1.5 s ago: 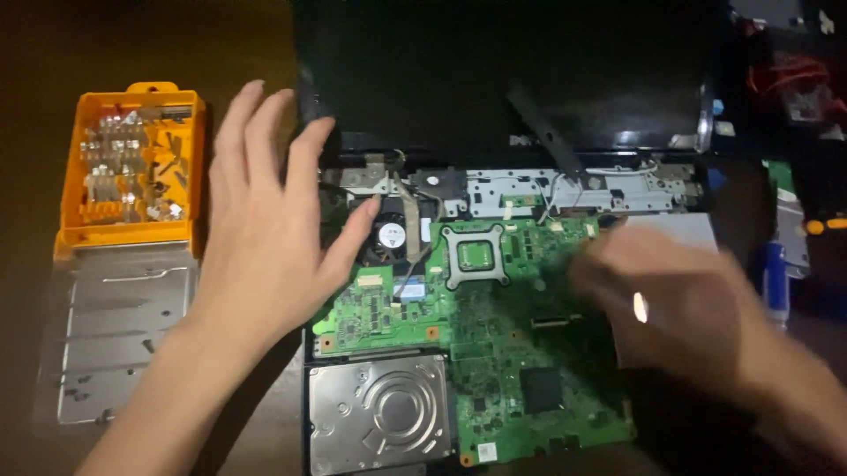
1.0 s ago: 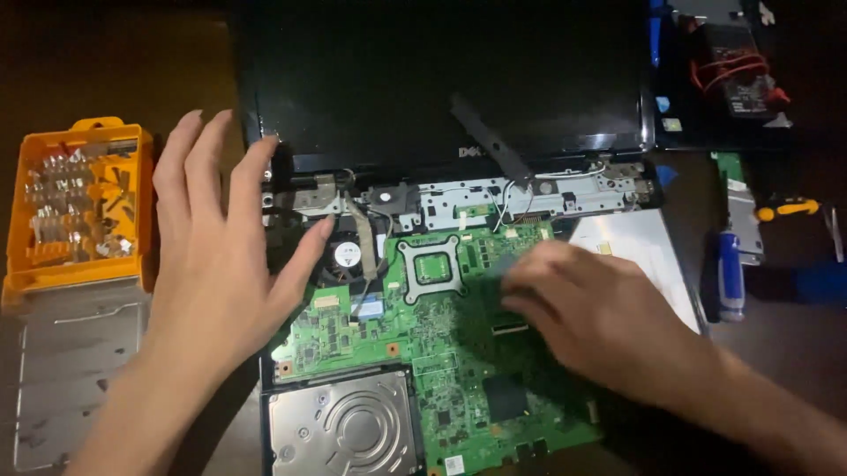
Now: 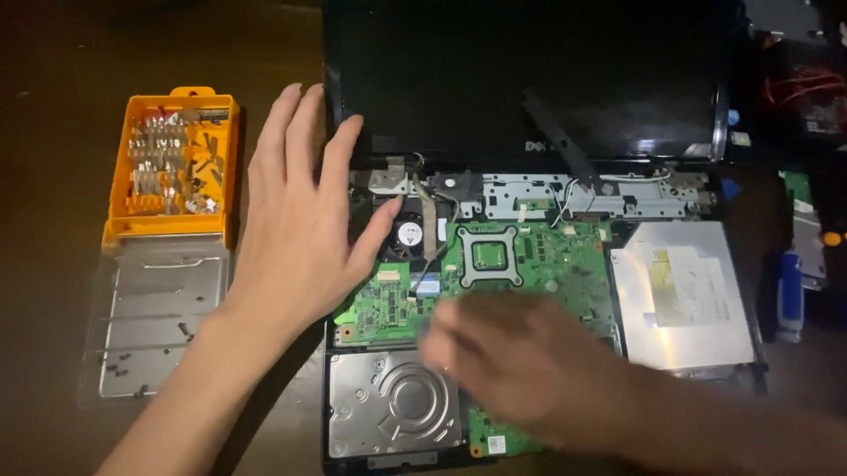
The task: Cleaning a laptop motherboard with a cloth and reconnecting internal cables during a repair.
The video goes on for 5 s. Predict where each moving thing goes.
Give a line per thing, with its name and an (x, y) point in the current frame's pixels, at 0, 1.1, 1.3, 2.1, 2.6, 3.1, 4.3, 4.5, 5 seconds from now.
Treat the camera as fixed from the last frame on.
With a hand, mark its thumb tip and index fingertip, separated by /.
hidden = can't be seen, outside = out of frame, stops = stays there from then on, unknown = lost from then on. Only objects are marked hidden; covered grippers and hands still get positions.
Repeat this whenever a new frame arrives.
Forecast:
dark blue-grey cleaning cloth: (427, 324) (766, 306) (761, 263) (778, 247) stops
thin grey cable: (447, 238) (447, 238) (447, 238) (455, 184) (501, 155) (489, 157) (507, 159) (499, 147) (467, 174)
left hand: (394, 198)/(356, 122) (402, 203)/(361, 127) (405, 201)/(365, 122) (391, 193)/(365, 128) (398, 194)/(368, 129) (400, 197)/(371, 131) (433, 216)/(420, 157) (455, 252)/(454, 175) (459, 253)/(464, 179)
right hand: (440, 356)/(431, 348) (794, 332)/(775, 301) (738, 286)/(743, 228) (499, 210)/(459, 214) (556, 198)/(496, 198) (535, 182)/(501, 142) (566, 167)/(539, 155) (562, 153)/(528, 145) (481, 215)/(482, 177)

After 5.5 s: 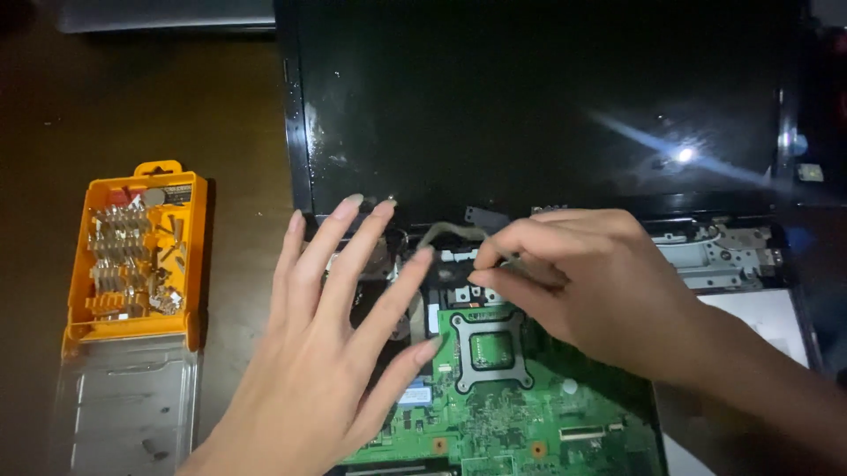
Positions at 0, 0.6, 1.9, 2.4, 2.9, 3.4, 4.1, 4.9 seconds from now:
thin grey cable: (453, 229) (419, 229) (388, 231) (486, 230) (482, 284) (478, 280) (482, 272) (480, 270)
small black speaker module: (449, 272) (445, 266) hidden (457, 275) (460, 298) (465, 299) (463, 293) (460, 290)
left hand: (438, 344)/(434, 250) (449, 288)/(426, 247) (466, 300)/(411, 215) (479, 316)/(423, 286) (490, 327)/(422, 329) (474, 301)/(454, 325) (471, 285)/(463, 322) (468, 278)/(464, 304)
right hand: (476, 285)/(480, 267) (488, 286)/(486, 233) (409, 255)/(412, 282) (527, 229)/(496, 247) (542, 325)/(498, 290) (538, 351)/(501, 295) (553, 336)/(504, 282) (525, 333)/(499, 286)

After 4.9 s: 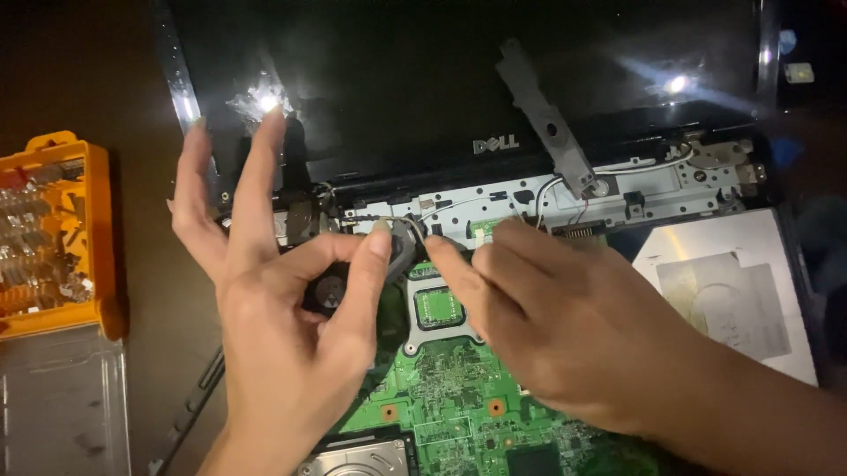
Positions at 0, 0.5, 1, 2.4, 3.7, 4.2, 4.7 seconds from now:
thin grey cable: (413, 225) (409, 221) (406, 221) (411, 235) (422, 241) (411, 251) (403, 256)
small black speaker module: (400, 250) (399, 247) (398, 246) (397, 238) (380, 233) (370, 229) (351, 235)
left hand: (386, 234)/(393, 265) (384, 235)/(390, 266) (384, 233)/(393, 272) (374, 224)/(389, 252) (400, 242)/(349, 206) (385, 246)/(344, 199) (352, 257)/(331, 208)
right hand: (472, 290)/(432, 240) (468, 289)/(423, 236) (474, 281)/(423, 239) (442, 294)/(456, 284) (458, 247)/(465, 248) (444, 271)/(453, 273) (444, 282)/(436, 282)

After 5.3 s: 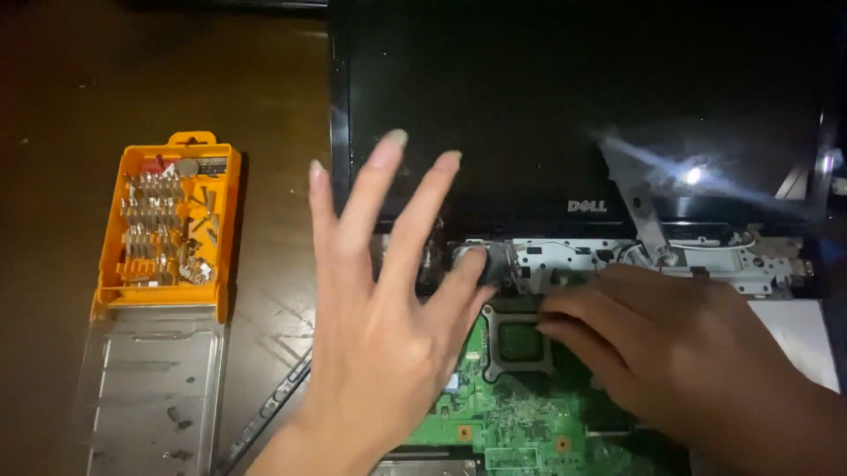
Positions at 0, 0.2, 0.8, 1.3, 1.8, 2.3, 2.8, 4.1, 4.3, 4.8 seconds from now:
thin grey cable: (516, 284) (516, 284) (515, 279) (550, 290) (534, 291) (523, 303) (516, 307) (516, 307) (511, 308) (508, 309)
small black speaker module: (483, 262) (493, 254) (496, 249) (500, 260) (486, 262) (480, 263) (479, 264) stops
left hand: (501, 272)/(478, 268) (500, 249)/(472, 274) (505, 246)/(482, 286) (546, 256)/(530, 275) (526, 260)/(515, 276) (510, 278)/(523, 279) (490, 287)/(507, 274) (458, 278)/(496, 267) (457, 284)/(489, 275) (471, 253)/(461, 249)
right hand: (553, 330)/(551, 310) (546, 324)/(558, 313) (568, 333)/(559, 342) (578, 314)/(578, 318) (583, 316)/(575, 333) (553, 354)/(569, 360) (537, 406)/(579, 366) (465, 232)/(481, 250) (483, 233)/(533, 251) (455, 230)/(501, 247)

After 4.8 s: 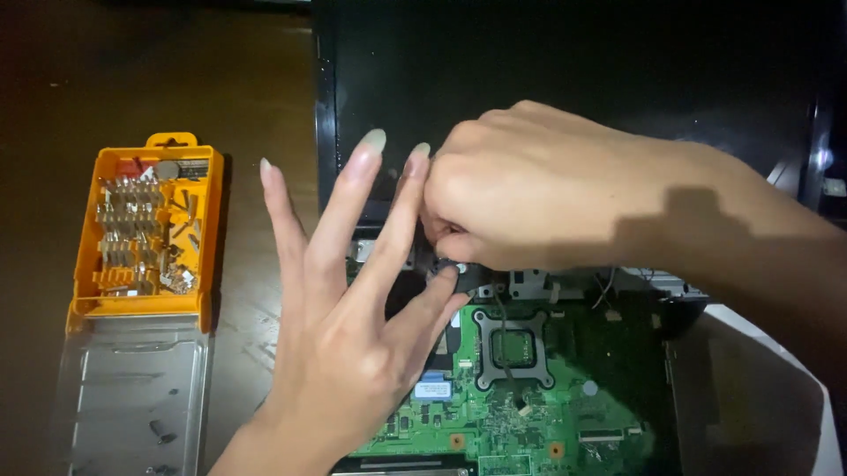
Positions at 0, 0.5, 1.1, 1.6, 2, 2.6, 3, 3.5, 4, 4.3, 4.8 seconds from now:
small black speaker module: (467, 275) (467, 278) (467, 282) (471, 262) (474, 258) (472, 257) (470, 252) (478, 260) (486, 265) (490, 262) (488, 252)
left hand: (465, 262)/(454, 258) (464, 264)/(453, 287) (461, 278)/(469, 294) (457, 279)/(487, 274) (480, 290)/(488, 245) (500, 345)/(475, 243) (493, 327)/(477, 233) (503, 358)/(492, 235) (499, 360)/(506, 258) (499, 393)/(514, 254) (504, 410)/(508, 248)
right hand: (449, 235)/(496, 253) (463, 248)/(489, 257) (448, 267)/(484, 257) (531, 242)/(531, 237) (525, 306)/(516, 268) (510, 325)/(488, 273) (523, 322)/(490, 271) (545, 454)/(506, 387) (511, 435)/(513, 404) (539, 382)/(585, 411) (521, 357)/(572, 362)

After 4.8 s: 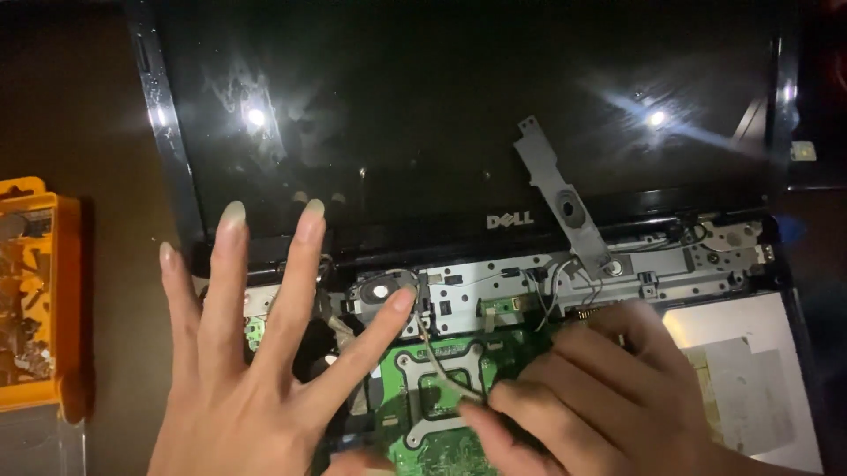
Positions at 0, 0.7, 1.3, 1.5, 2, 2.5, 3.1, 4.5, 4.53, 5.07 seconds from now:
thin grey cable: (431, 352) (450, 328) (460, 326) (464, 337) (451, 346) (458, 324) (462, 322) (475, 292) (475, 295) (469, 317)
left hand: outside/(410, 286) outside/(406, 298) outside/(419, 297) outside/(421, 302) outside/(417, 304) outside/(416, 299) outside/(416, 297) (461, 463)/(448, 296) (462, 463)/(449, 297) (463, 453)/(452, 302)
right hand: (457, 398)/(511, 404) (519, 357)/(520, 337) (542, 315)/(540, 330) (526, 320)/(540, 351) (527, 394)/(516, 391) (536, 339)/(537, 344) (532, 345)/(550, 358) (528, 278)/(537, 299) (532, 282)/(542, 309) (498, 334)/(513, 317)

